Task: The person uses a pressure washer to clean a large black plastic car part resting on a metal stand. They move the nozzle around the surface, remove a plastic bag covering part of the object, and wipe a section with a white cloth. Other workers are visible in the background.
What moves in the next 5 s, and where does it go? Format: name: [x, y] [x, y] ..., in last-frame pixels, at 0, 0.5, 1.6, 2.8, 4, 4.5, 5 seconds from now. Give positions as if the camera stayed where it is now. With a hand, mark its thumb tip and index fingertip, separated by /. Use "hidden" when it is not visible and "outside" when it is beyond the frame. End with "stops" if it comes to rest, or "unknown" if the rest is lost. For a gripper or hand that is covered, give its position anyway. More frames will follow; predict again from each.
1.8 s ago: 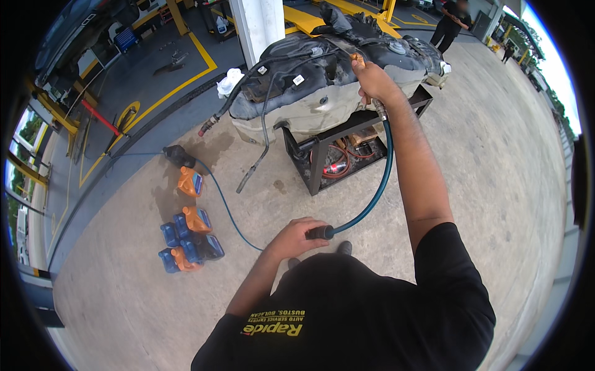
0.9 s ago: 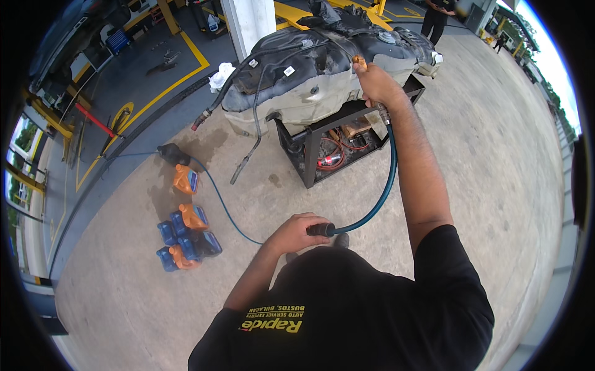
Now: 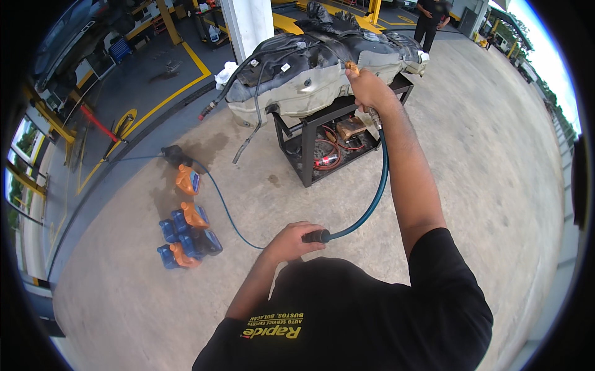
orange spray gun with long metal nozzle: [352, 70] [361, 87] [324, 55] [347, 49] [372, 30] [389, 24] [414, 35]
blue hose with black coupler: [317, 237] [325, 259] [268, 203] [276, 185] [289, 176] [362, 152] [420, 148]
left hand: [324, 249]/[325, 232] [331, 269]/[331, 253] [272, 215]/[277, 201] [277, 193]/[283, 180] [289, 186]/[296, 177] [347, 162]/[351, 158] [407, 155]/[405, 153]
right hand: [352, 71]/[357, 87] [360, 90]/[366, 103] [318, 55]/[330, 66] [340, 50]/[349, 61] [365, 30]/[371, 45] [387, 24]/[393, 39] [413, 35]/[413, 47]

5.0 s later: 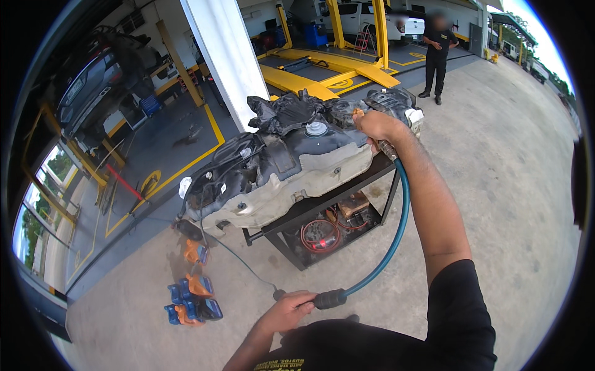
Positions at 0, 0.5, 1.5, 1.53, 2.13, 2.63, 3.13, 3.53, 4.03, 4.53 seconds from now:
orange spray gun with long metal nozzle: [359, 114] [380, 120] [372, 128] [373, 127] [353, 126] [282, 184] [252, 223] [240, 224] [228, 239] [275, 268]
blue hose with black coupler: [330, 299] [327, 295] [365, 297] [367, 297] [370, 325] outside outside outside outside outside
left hand: [313, 305]/[320, 297] [310, 298]/[317, 291] [346, 303]/[351, 294] [348, 304]/[353, 295] [354, 329]/[361, 320] outside outside outside outside outside
right hand: [354, 117]/[362, 131] [373, 121]/[383, 140] [371, 130]/[376, 146] [372, 130]/[377, 145] [348, 128]/[361, 141] [280, 191]/[298, 191] [246, 229]/[269, 232] [234, 232]/[257, 231] [225, 239]/[247, 242] [271, 275]/[288, 275]

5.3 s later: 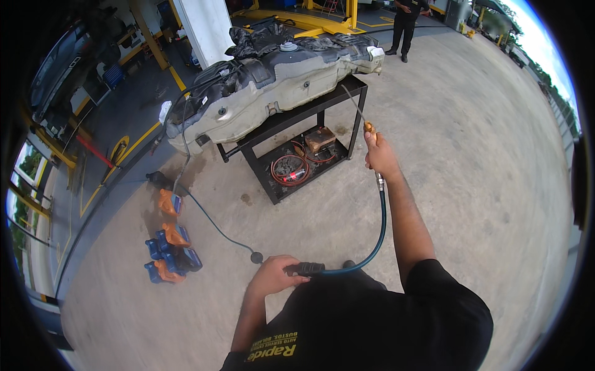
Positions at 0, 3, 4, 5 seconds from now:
orange spray gun with long metal nozzle: [369, 130] [152, 32] [181, 94] [202, 72]
blue hose with black coupler: [310, 269] [128, 66] [179, 93] [189, 90]
left hand: [308, 280]/[301, 267] [121, 67]/[119, 63] [189, 87]/[192, 84] [195, 92]/[197, 91]
right hand: [367, 133]/[370, 145] [147, 31]/[154, 28] [180, 93]/[181, 97] [202, 72]/[202, 77]

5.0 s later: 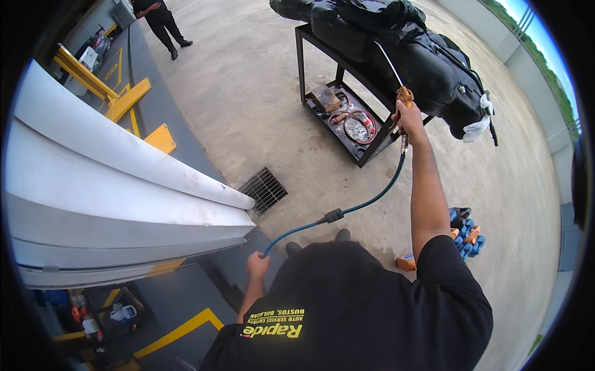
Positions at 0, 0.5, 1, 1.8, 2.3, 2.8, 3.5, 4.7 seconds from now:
orange spray gun with long metal nozzle: [404, 96] [391, 82] [369, 59] [358, 72] [372, 108] [409, 160] [424, 196] [424, 161]
blue hose with black coupler: [333, 216] [344, 213] [334, 173] [310, 157] [309, 169] [343, 202] [343, 247] [348, 243]
left hand: [271, 253]/[264, 252] [282, 255]/[276, 256] [278, 221]/[271, 224] [259, 193]/[255, 196] unknown
right hand: [398, 101]/[399, 107] [383, 88]/[386, 92] [367, 61]/[370, 66] [350, 77]/[356, 79] [367, 112]/[372, 115] [405, 160]/[406, 162] [419, 197]/[417, 199] [422, 161]/[419, 168]

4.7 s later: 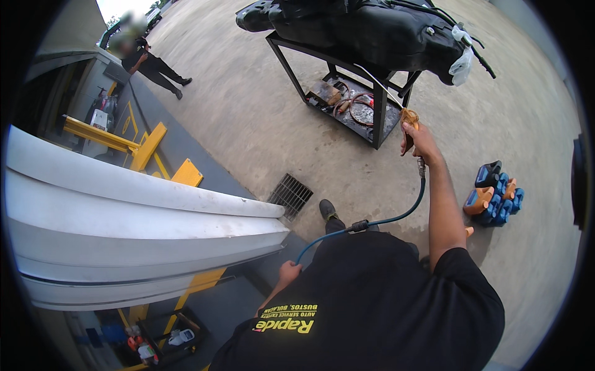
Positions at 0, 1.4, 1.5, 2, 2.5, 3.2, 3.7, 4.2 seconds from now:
orange spray gun with long metal nozzle: [410, 119] [460, 129] [469, 126] [438, 110] [413, 126] [392, 174] [298, 134] [244, 79]
blue hose with black coupler: [359, 226] [368, 221] [375, 221] [372, 223] [374, 224] [348, 204] hidden hidden
left hand: [303, 261]/[297, 263] [308, 254]/[302, 254] [309, 252]/[304, 253] [311, 249]/[306, 252] [314, 255]/[309, 258] [302, 236]/[299, 239] [294, 126]/[301, 133] [255, 72]/[250, 74]
right hand: [408, 120]/[409, 128] [457, 130]/[454, 138] [462, 126]/[458, 135] [435, 114]/[433, 121] [409, 132]/[409, 139] [384, 178]/[383, 170] [308, 150]/[307, 141] outside

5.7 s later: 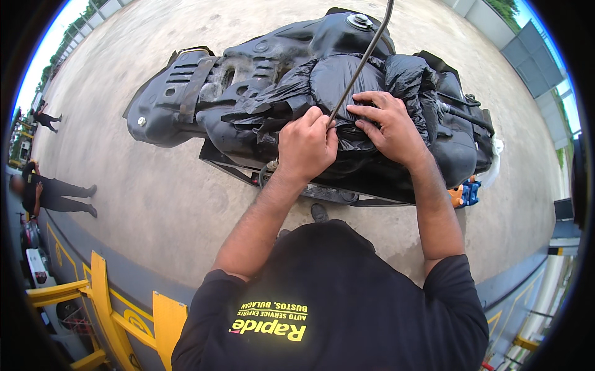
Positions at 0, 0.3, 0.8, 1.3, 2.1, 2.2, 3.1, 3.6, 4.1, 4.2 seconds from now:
orange spray gun with long metal nozzle: [325, 128] [322, 133] [321, 138] [322, 140] [322, 144] [321, 145] [215, 209] [179, 270] [191, 296] [193, 301]
blue hose with black coupler: hidden [276, 231] [273, 227] [271, 227] hidden hidden [239, 245] [223, 280] [223, 306] [223, 310]
black plastic bag: [346, 93] [346, 93] [346, 93] [346, 93] [346, 93] [346, 93] [366, 91] [255, 65] [154, 65] [154, 94]
orange rubber band: hidden hidden [345, 120] [343, 119] [361, 3] [367, 0] hidden hidden hidden [69, 121]
left hand: [335, 130]/[326, 130] [330, 138]/[321, 137] [328, 150]/[322, 145] [327, 153]/[323, 148] [330, 153]/[330, 145] [330, 153]/[331, 144] [229, 198]/[218, 182] [188, 254]/[181, 248] [194, 282]/[189, 279] [194, 286]/[190, 284]
right hand: [363, 124]/[354, 109] [360, 123]/[350, 106] [361, 128]/[354, 118] [355, 130]/[357, 123] [367, 13]/[374, 13] [374, 13]/[380, 13] outside unknown

